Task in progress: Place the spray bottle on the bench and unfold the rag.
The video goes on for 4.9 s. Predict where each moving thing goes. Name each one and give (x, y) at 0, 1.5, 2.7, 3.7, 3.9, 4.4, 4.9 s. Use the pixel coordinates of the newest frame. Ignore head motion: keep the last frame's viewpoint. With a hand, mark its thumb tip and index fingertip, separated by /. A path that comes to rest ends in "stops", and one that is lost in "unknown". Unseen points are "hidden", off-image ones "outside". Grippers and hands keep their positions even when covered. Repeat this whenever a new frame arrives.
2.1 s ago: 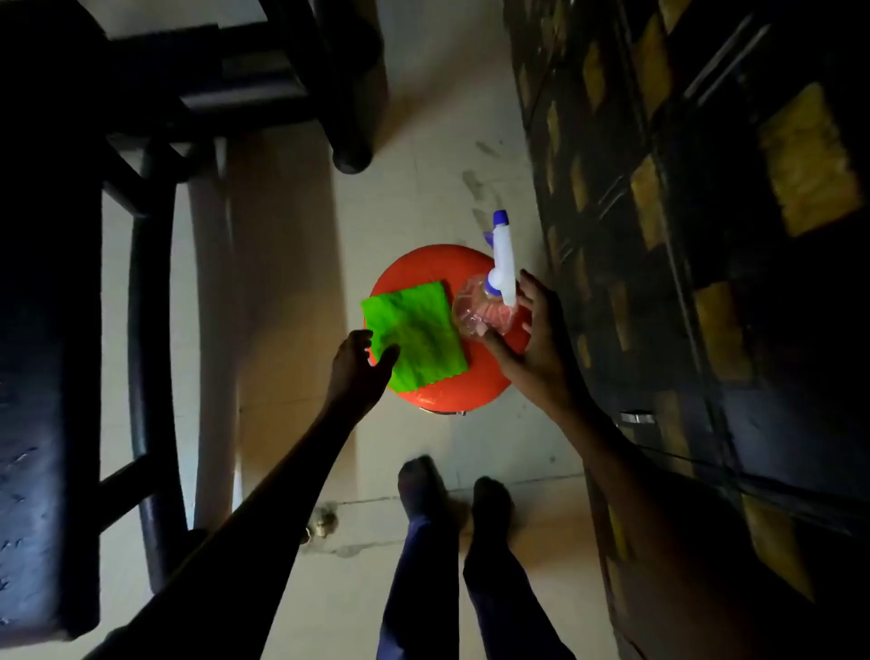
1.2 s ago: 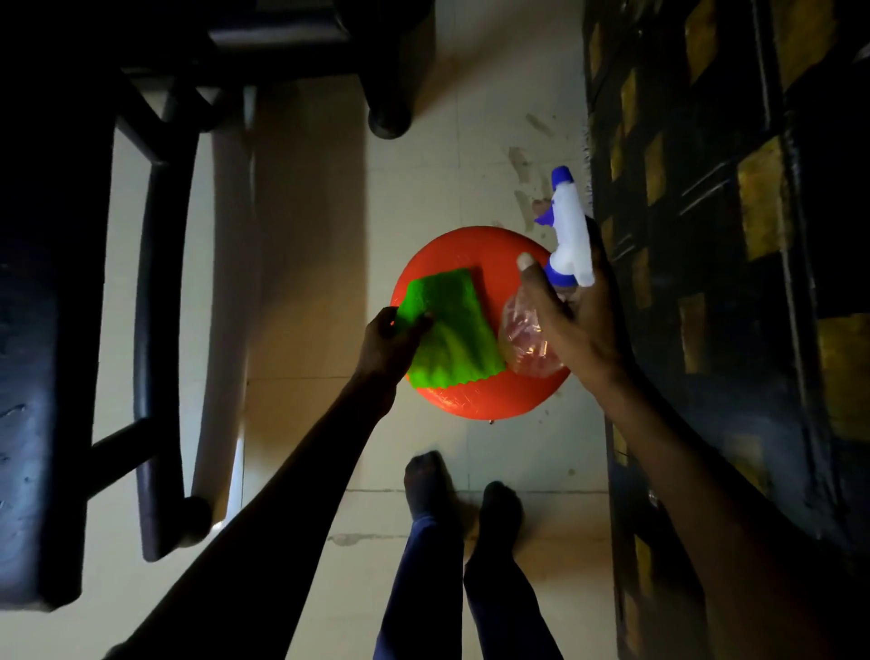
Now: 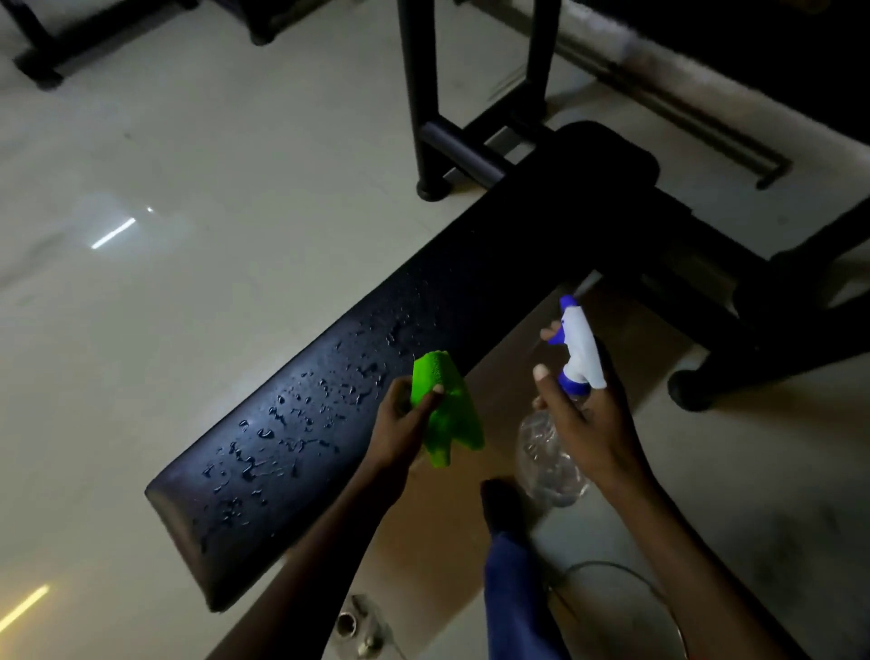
green rag: (446, 406) (446, 315) stops
clear spray bottle with white and blue trigger: (563, 415) (473, 356) (323, 495) (450, 489) (474, 461) (506, 300) (498, 248)
left hand: (441, 387)/(433, 385) (384, 408)/(341, 374) (259, 549)/(217, 524) (312, 491)/(276, 464) (339, 463)/(309, 433) (413, 356)/(392, 344) (424, 308)/(407, 328)
right hand: (537, 371)/(551, 334) (404, 330)/(417, 327) (238, 483)/(248, 476) (378, 454)/(384, 449) (409, 417)/(415, 418) (473, 270)/(485, 268) (472, 228)/(483, 217)

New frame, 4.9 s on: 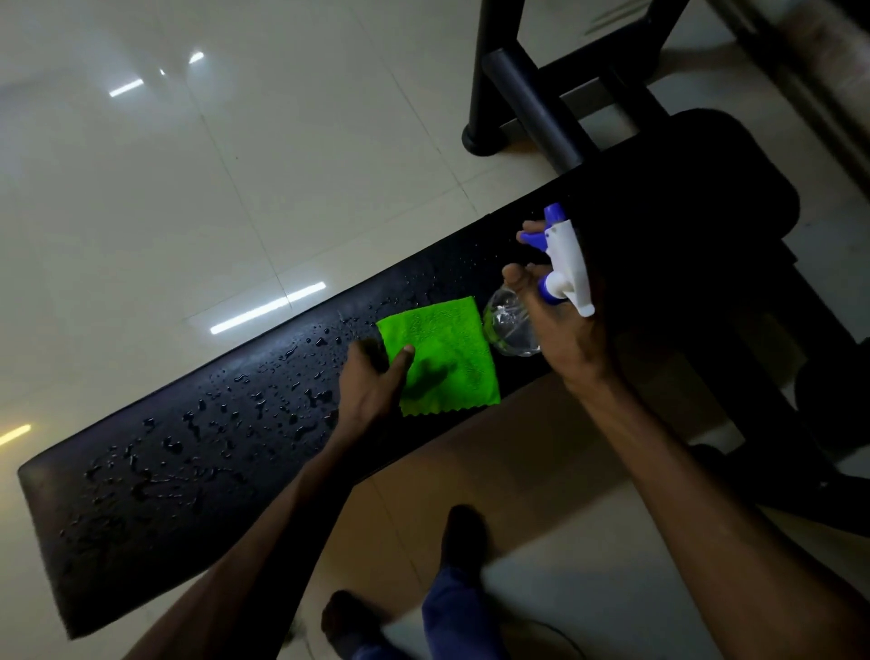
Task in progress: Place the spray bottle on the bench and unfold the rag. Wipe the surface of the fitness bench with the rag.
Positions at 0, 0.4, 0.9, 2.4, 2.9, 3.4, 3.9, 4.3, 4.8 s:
green rag: (442, 357) (445, 358) (399, 392) (429, 340) (428, 315) (426, 311) (421, 311) (417, 316) (400, 317)
clear spray bottle with white and blue trigger: (536, 302) (536, 299) (567, 299) stops
left hand: (410, 347)/(384, 360) (428, 355)/(409, 373) (387, 378)/(389, 365) (311, 381)/(283, 348) (304, 387)/(281, 351) (303, 388)/(278, 350) (306, 387)/(279, 353) (302, 394)/(278, 357) (278, 413)/(253, 376)
right hand: (506, 269)/(528, 250) (505, 280)/(537, 248) (451, 390)/(447, 399) (380, 343)/(383, 299) (381, 318)/(386, 274) (376, 312)/(381, 272) (373, 309)/(381, 266) (378, 326)/(373, 280) (357, 317)/(354, 277)

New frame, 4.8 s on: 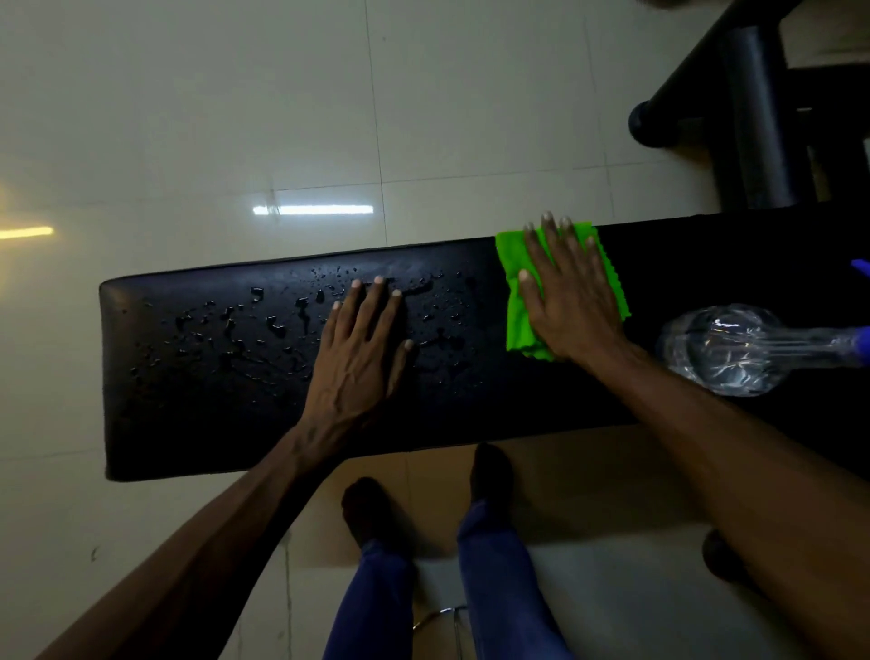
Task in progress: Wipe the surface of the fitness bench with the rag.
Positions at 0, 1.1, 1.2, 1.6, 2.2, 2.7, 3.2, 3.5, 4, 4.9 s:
green rag: (560, 290) (414, 317) (443, 318) (389, 325) (349, 283) (283, 286) (205, 298) (220, 306) (169, 310) (156, 364)
left hand: (405, 341)/(390, 289) (328, 374)/(301, 316) (296, 369)/(265, 315) (256, 389)/(219, 332) (186, 392)/(143, 341) (186, 399)/(141, 353) (173, 413)/(132, 368) (171, 415)/(126, 374) (161, 432)/(114, 392) (180, 355)/(147, 314)
right hand: (527, 272)/(537, 225) (382, 326)/(372, 276) (413, 321)/(401, 273) (360, 330)/(346, 282) (306, 270)/(308, 226) (238, 278)/(236, 233) (157, 292)/(154, 248) (189, 302)/(171, 262) (132, 309)/(110, 274) (240, 304)/(230, 261)

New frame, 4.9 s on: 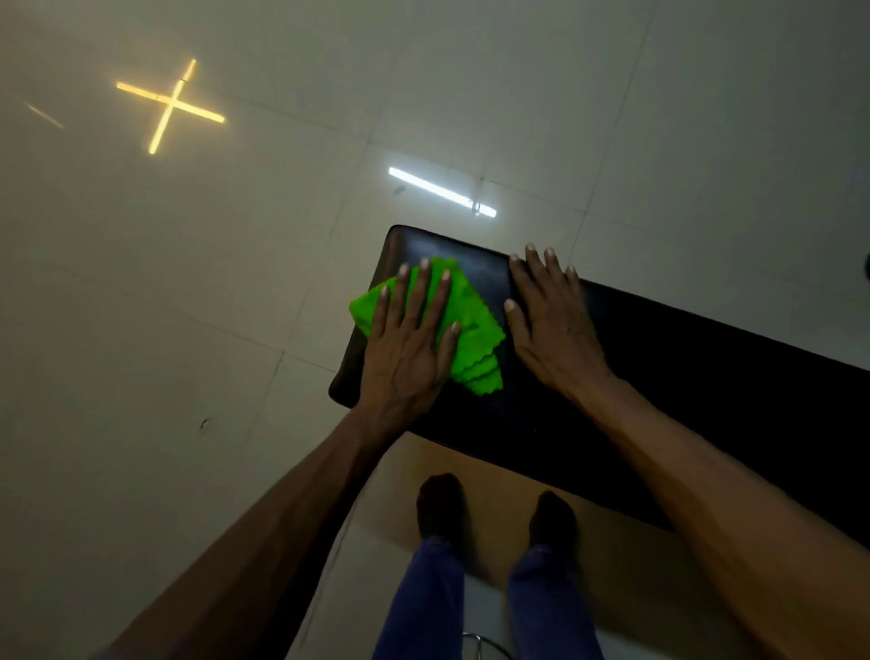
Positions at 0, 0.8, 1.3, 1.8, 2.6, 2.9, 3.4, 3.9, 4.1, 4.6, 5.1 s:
green rag: (432, 324) (419, 322) (395, 351) (391, 367) (431, 369) (466, 397) (471, 392) (462, 388) (535, 426) (595, 441) (603, 440)
left hand: (451, 324)/(439, 275) (433, 316)/(410, 269) (403, 340)/(373, 298) (407, 361)/(379, 319) (451, 354)/(437, 306) (494, 396)/(485, 342) (441, 390)/(424, 336) (377, 367)/(371, 318) (421, 364)/(423, 312) (451, 374)/(458, 322) (474, 368)/(479, 315)
right hand: (515, 301)/(519, 258) (514, 305)/(518, 259) (513, 304)/(518, 257) (503, 323)/(499, 274) (530, 320)/(509, 280) (538, 318)/(517, 282) (526, 328)/(515, 285) (413, 385)/(431, 335) (495, 422)/(516, 373) (563, 425)/(595, 379) (558, 423)/(582, 376)

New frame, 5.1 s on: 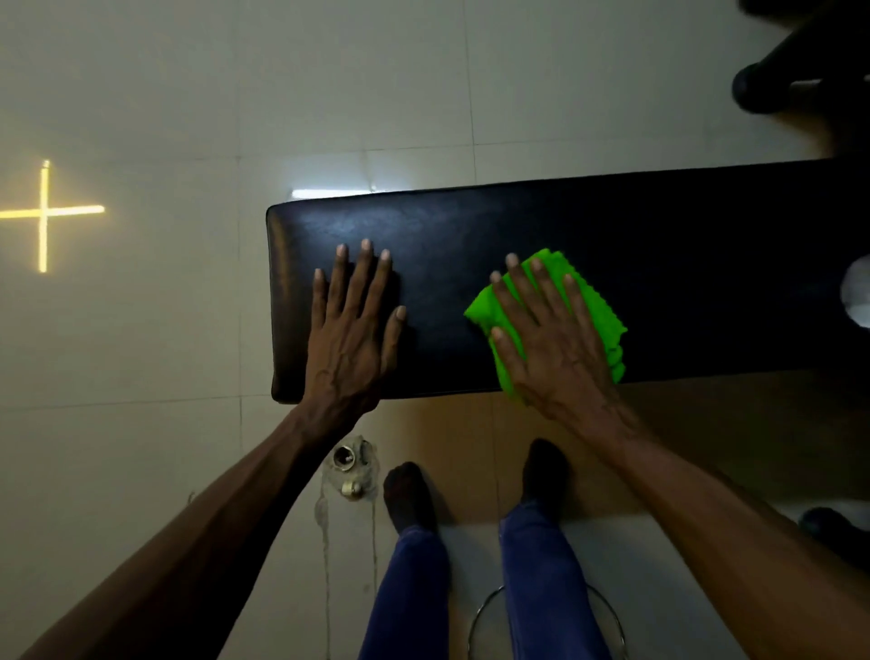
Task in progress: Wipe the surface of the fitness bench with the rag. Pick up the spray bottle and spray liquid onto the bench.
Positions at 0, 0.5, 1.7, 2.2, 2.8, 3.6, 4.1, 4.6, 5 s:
green rag: (546, 324) (563, 325) (632, 306) (698, 306) (770, 332) (779, 291) (776, 305) (779, 311) (775, 312)
clear spray bottle with white and blue trigger: (858, 291) (858, 291) (858, 291) (858, 291) (858, 291) (858, 291) (858, 291) (780, 290) (787, 275)
left hand: (397, 307)/(380, 255) (422, 308)/(408, 254) (518, 301)/(509, 250) (591, 291)/(587, 241) (675, 281)/(670, 232) (670, 282)/(669, 234) (733, 274)/(715, 237) (840, 299)/(827, 274) (847, 290)/(828, 268)
right hand: (498, 326)/(502, 272) (517, 330)/(516, 278) (590, 285)/(604, 234) (654, 287)/(674, 237) (729, 335)/(742, 282) (740, 263)/(764, 217) (820, 316)/(813, 292) outside outside

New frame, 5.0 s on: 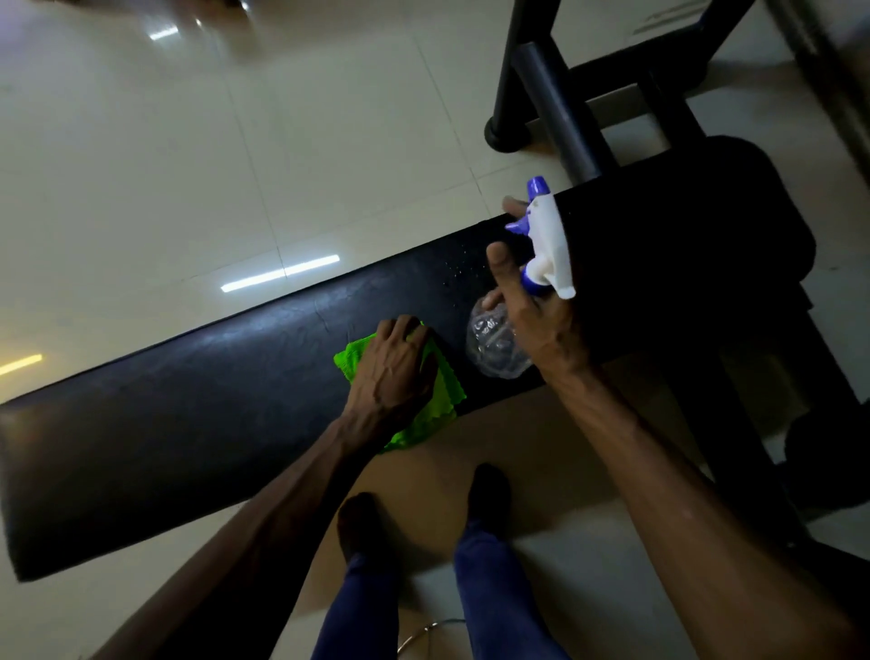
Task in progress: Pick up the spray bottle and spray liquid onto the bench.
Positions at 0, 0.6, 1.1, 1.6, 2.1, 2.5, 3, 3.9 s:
green rag: (404, 385) (390, 373) stops
clear spray bottle with white and blue trigger: (517, 306) (617, 391) (672, 384) (777, 385) (810, 433) (741, 467) (652, 502) (284, 334)
left hand: (430, 360)/(426, 342) (458, 363)/(453, 321) (532, 334)/(538, 283) (647, 327)/(651, 271) (627, 334)/(634, 273) (585, 348)/(589, 297) (515, 385)/(516, 345) (232, 442)/(205, 401)
right hand: (491, 252)/(499, 269) (525, 301)/(544, 316) (627, 275)/(646, 282) (823, 248)/(819, 274) (853, 304)/(851, 327) (755, 337)/(744, 359) (605, 396)/(610, 409) (159, 319)/(179, 271)

